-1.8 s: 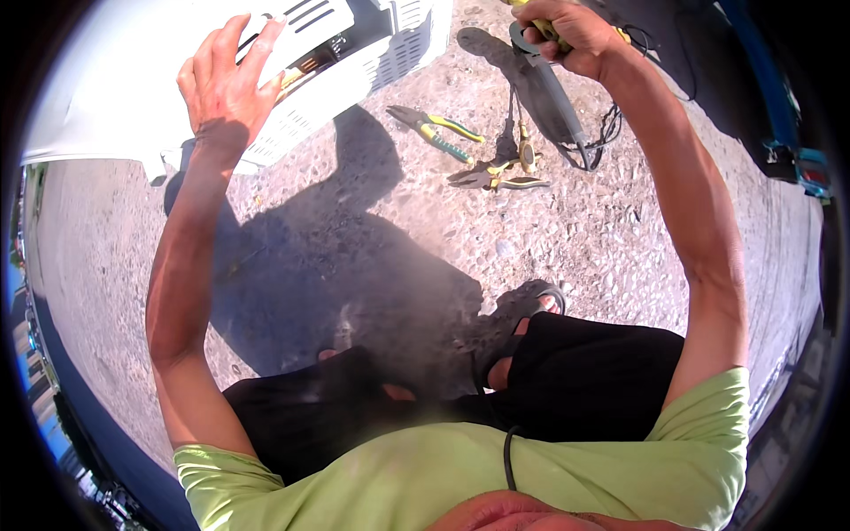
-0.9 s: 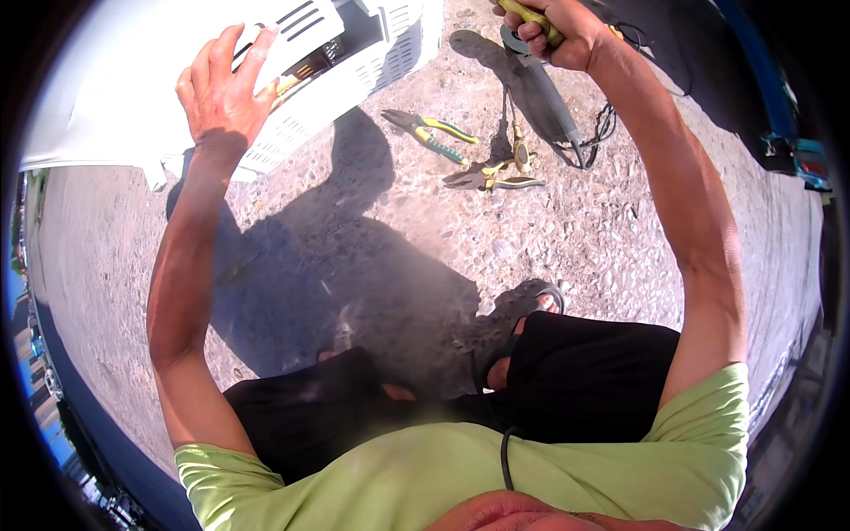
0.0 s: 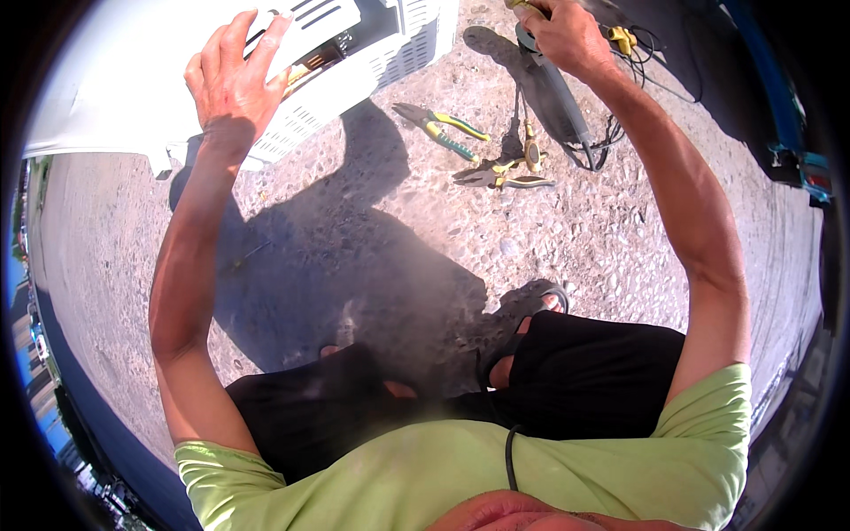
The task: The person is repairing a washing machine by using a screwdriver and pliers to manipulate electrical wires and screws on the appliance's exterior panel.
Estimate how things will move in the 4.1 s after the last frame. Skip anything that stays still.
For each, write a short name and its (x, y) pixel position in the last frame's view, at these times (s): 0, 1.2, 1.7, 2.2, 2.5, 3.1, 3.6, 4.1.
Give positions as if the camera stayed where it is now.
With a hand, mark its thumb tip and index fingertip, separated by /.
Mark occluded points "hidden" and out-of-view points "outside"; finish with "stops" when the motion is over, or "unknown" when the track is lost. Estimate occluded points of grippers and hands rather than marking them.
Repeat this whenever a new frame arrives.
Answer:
yellow-handled screwdriver: (521, 4) (525, 21) (528, 77) (540, 216) (542, 225) (275, 222) (285, 267) (247, 285)
left hand: (281, 66)/(289, 18) (288, 78)/(294, 34) (270, 169)/(279, 140) (278, 214)/(285, 193) (299, 206)/(305, 185) (249, 271)/(252, 252) (216, 276)/(218, 274) (192, 284)/(203, 282)
right hand: (535, 8)/(540, 18) (516, 2)/(506, 17) (516, 66)/(512, 56) (536, 226)/(538, 213) (543, 232)/(540, 222) (258, 247)/(265, 237) (296, 287)/(272, 253) (272, 296)/(241, 276)

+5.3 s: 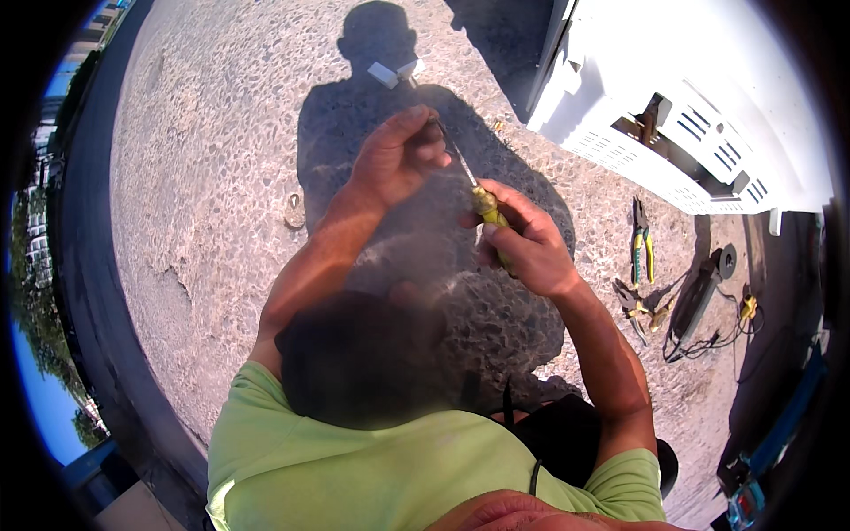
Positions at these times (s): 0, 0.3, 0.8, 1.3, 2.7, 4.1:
yellow-handled screwdriver: (483, 202) (495, 201) (501, 200) (477, 244) (503, 278) (473, 246)
small metal screw: (436, 119) (437, 115) (439, 123) (438, 147) hidden hidden
left hand: (415, 107)/(432, 117) (421, 102)/(440, 113) (425, 108)/(442, 120) (433, 137)/(430, 143) (505, 147)/(505, 139) (430, 106)/(427, 102)
right hand: (490, 232)/(477, 186) (501, 229)/(489, 181) (503, 225)/(496, 183) (476, 261)/(474, 235) (497, 292)/(502, 270) (468, 258)/(471, 237)

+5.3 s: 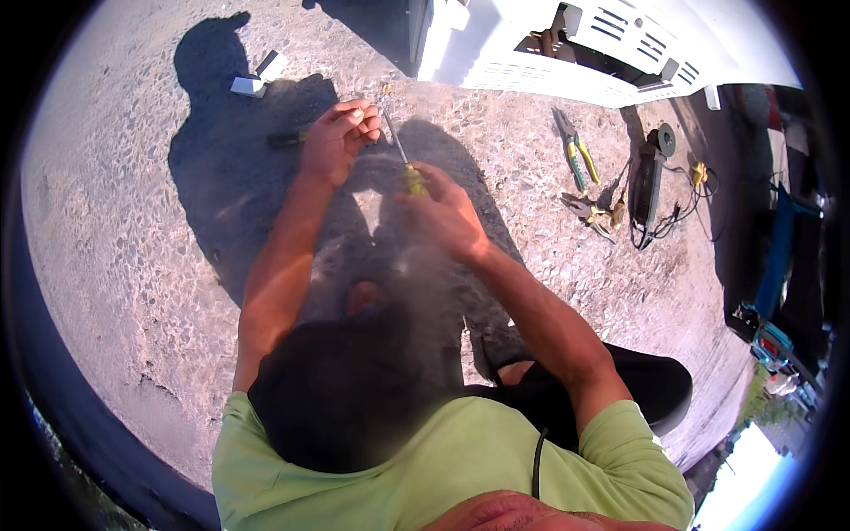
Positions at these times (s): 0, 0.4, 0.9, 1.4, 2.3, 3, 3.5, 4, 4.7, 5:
yellow-handled screwdriver: (413, 178) (405, 179) (401, 181) (408, 181) (468, 108) (478, 87) (479, 82) (461, 76) (473, 75) (477, 77)
left hand: (358, 112)/(365, 103) (350, 102)/(359, 102) (347, 99)/(356, 102) (360, 92)/(379, 92) (465, 6)/(477, 16) outside/(473, 6) outside/(473, 4) (426, 28)/(407, 23) (433, 23)/(427, 4) (438, 8)/(443, 15)
right hand: (411, 196)/(410, 167) (412, 196)/(404, 165) (409, 197)/(396, 166) (417, 189)/(401, 163) (477, 107)/(459, 86) (485, 80)/(466, 59) (488, 74)/(468, 55) (482, 69)/(447, 48) (493, 69)/(459, 47) (489, 73)/(468, 50)

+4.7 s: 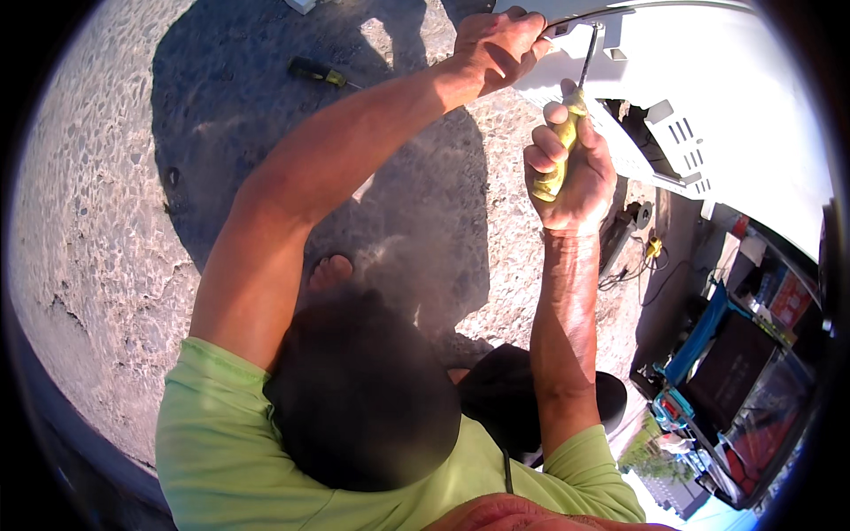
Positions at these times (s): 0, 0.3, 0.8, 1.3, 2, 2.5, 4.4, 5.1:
yellow-handled screwdriver: (570, 117) (567, 118) (570, 118) (576, 117) (583, 119) (577, 120) (578, 112) (589, 112)
left hand: (540, 41)/(537, 19) (544, 28)/(538, 33) (548, 31)/(552, 29) (561, 39)/(561, 43) (545, 13)/(558, 14) (582, 49)/(591, 57) (595, 53)/(594, 75) (602, 53)/(602, 77)
right hand: (594, 126)/(568, 84) (584, 124)/(568, 88) (586, 126)/(568, 88) (591, 125)/(569, 87) (605, 117)/(574, 77) (600, 117)/(577, 92) (595, 123)/(566, 109) (598, 128)/(581, 117)

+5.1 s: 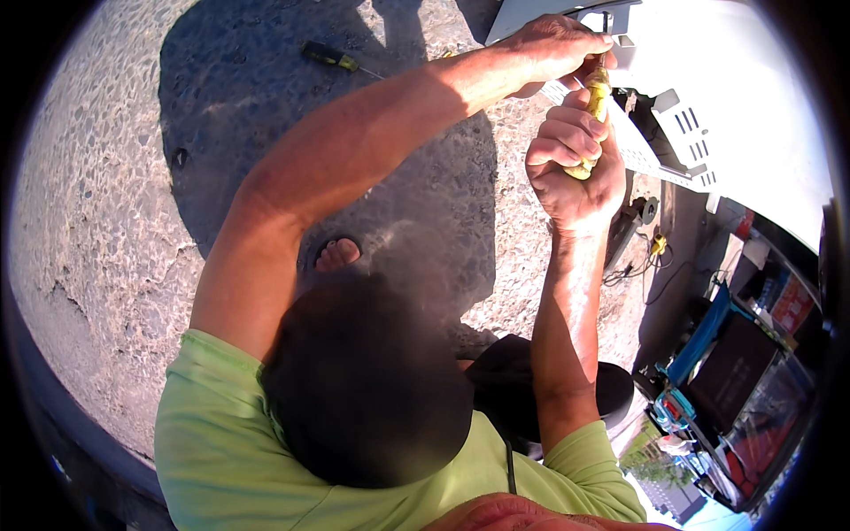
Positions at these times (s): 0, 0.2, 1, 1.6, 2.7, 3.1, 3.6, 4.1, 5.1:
yellow-handled screwdriver: (598, 96) (585, 100) (582, 97) (580, 98) (583, 94) (587, 96) (528, 148) (522, 176) (496, 173)
left hand: (609, 43)/(609, 67) (605, 43)/(604, 64) (605, 42)/(602, 64) (604, 48)/(599, 67) (604, 54)/(597, 71) (605, 52)/(598, 70) (432, 66)/(433, 66) (409, 79)/(405, 73) (411, 98)/(407, 93)
right hand: (607, 112)/(591, 99) (600, 111)/(567, 95) (604, 109)/(565, 93) (585, 109)/(567, 107) (590, 105)/(562, 98) (607, 111)/(566, 89) (538, 155)/(509, 150) (525, 187)/(503, 182) (493, 187)/(479, 188)

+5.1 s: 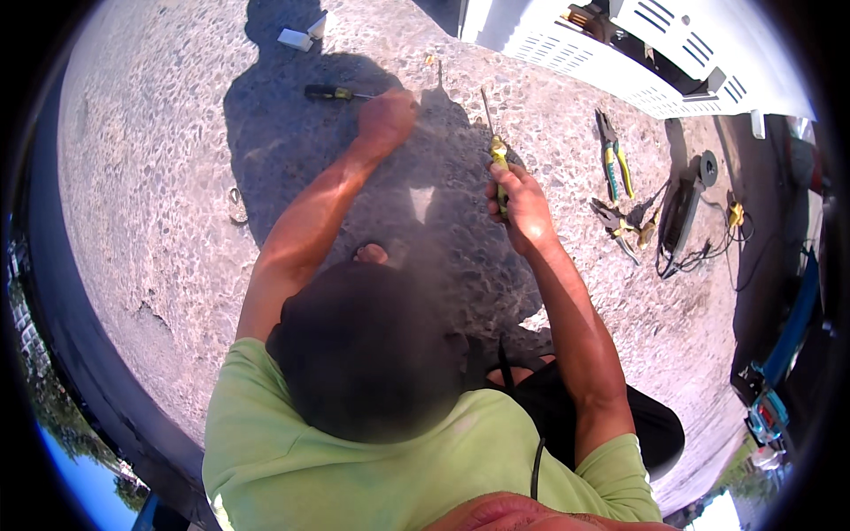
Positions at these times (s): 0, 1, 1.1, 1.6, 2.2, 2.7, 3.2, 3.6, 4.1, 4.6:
yellow-handled screwdriver: (498, 154) (468, 152) (466, 153) (465, 151) (465, 151) (480, 159) (495, 158) (496, 159) (491, 159) (478, 147)
left hand: (414, 108)/(411, 104) (410, 79)/(420, 72) (413, 81)/(423, 74) (415, 80)/(425, 79) (415, 80)/(424, 82) (435, 113)/(434, 119) (411, 103)/(411, 105) (350, 60)/(353, 61) (353, 48)/(361, 45) (403, 75)/(406, 69)
right hand: (496, 168)/(488, 174) (471, 169)/(467, 172) (470, 171)/(468, 170) (470, 170)/(470, 167) (469, 169)/(472, 164) (484, 174)/(481, 181) (496, 172)/(494, 179) (497, 171)/(494, 179) (491, 172)/(488, 178) (481, 164)/(478, 169)

